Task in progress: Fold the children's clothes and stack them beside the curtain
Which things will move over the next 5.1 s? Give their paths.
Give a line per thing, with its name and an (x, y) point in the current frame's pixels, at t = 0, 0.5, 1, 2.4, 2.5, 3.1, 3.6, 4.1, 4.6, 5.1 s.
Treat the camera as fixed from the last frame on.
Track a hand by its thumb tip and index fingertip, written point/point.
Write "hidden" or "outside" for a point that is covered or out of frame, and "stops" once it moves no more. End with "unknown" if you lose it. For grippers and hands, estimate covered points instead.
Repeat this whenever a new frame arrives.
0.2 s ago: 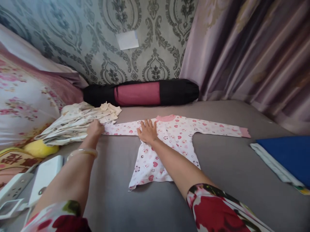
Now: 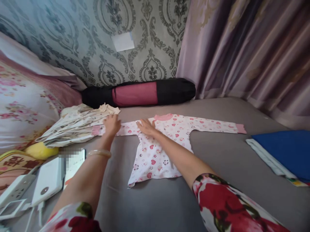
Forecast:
left hand: (120, 121)/(118, 118) (143, 120)/(143, 120) (164, 133)/(165, 132) (211, 175)/(208, 174) (212, 176)/(208, 173) (211, 177)/(209, 176) (212, 180)/(212, 178) (149, 172)/(150, 170) (136, 169)/(132, 175) (134, 172)/(128, 175)
right hand: (139, 123)/(141, 120) (170, 116)/(171, 116) (187, 117)/(183, 118) (193, 126)/(189, 128) (193, 126)/(189, 128) (173, 130)/(172, 125) unknown

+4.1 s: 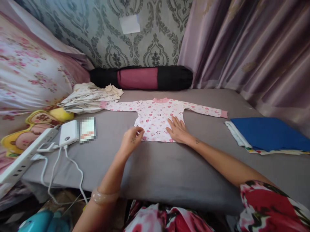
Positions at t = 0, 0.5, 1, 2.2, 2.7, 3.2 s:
left hand: (143, 132)/(144, 132) (134, 133)/(131, 137) (132, 134)/(128, 136) (146, 119)/(145, 117) (154, 127)/(151, 125) (155, 132)/(151, 125)
right hand: (166, 127)/(168, 119) (166, 130)/(167, 120) (166, 131)/(167, 121) (166, 150)/(146, 148) unknown

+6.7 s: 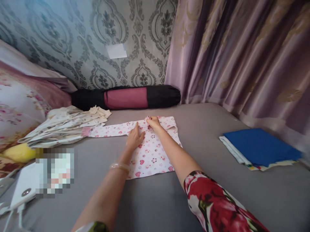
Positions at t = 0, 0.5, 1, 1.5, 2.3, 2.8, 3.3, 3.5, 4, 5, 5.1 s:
right hand: (146, 121)/(146, 121) (143, 123)/(141, 126) (156, 123)/(163, 119) (163, 122)/(167, 118) (165, 122)/(168, 117) (176, 128)/(175, 123) (166, 121)/(167, 117) (162, 122)/(167, 118) (151, 124)/(152, 118) (142, 124)/(143, 121) (143, 123)/(143, 121)

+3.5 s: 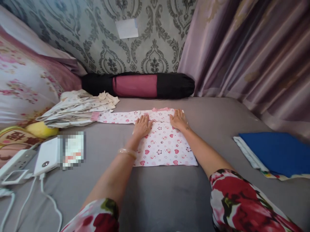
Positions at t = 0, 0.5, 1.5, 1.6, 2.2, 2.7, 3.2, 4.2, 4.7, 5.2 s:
left hand: (152, 122)/(147, 115) (151, 121)/(146, 114) (149, 122)/(147, 115) (149, 122)/(148, 114) (153, 122)/(151, 116) (152, 122)/(151, 116) (152, 120)/(152, 117) (102, 115)/(96, 115) (95, 99)/(92, 97) (124, 91)/(122, 93)
right hand: (171, 115)/(176, 110) (159, 116)/(160, 110) (150, 115)/(151, 111) (151, 113)/(151, 112) (152, 109)/(152, 110) (167, 110)/(170, 105) (166, 112)/(169, 107) (136, 117)/(136, 114) (135, 119)/(137, 112) (147, 109)/(145, 106)

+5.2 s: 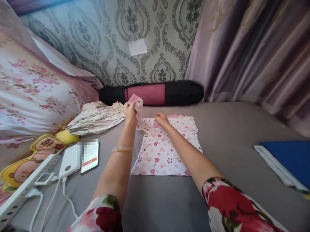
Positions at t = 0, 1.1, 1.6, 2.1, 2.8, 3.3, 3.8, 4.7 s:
left hand: (134, 101)/(133, 103) (152, 131)/(152, 121) (153, 131)/(152, 121) (158, 125)/(154, 121) unknown
right hand: (156, 117)/(154, 113) (178, 123)/(178, 118) (182, 123)/(182, 117) (185, 123)/(186, 118) (188, 124)/(187, 120) (173, 123)/(171, 118) (168, 127)/(166, 122) (175, 125)/(181, 119)

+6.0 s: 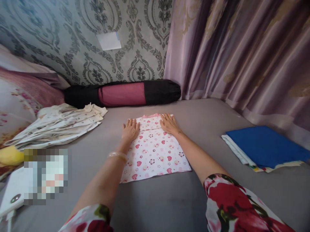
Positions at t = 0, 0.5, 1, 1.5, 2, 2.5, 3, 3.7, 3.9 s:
pink patterned child's long-sleeve shirt: (153, 146) (150, 144) (151, 144) (151, 146) (152, 151) (153, 153) (154, 152) (153, 146) (152, 139)
left hand: (139, 124)/(135, 120) (128, 122)/(126, 123) (127, 135)/(123, 138) (124, 153)/(117, 159) (124, 175)/(113, 179) (121, 171)/(114, 174) (121, 173)/(117, 157) (126, 179)/(122, 164) (122, 162)/(121, 158)
right hand: (161, 121)/(161, 115) (170, 117)/(169, 114) (177, 129)/(178, 128) (180, 145)/(180, 142) (183, 170)/(178, 161) (185, 165)/(179, 162) (186, 167)/(178, 163) (183, 159)/(177, 160) (180, 147)/(176, 147)

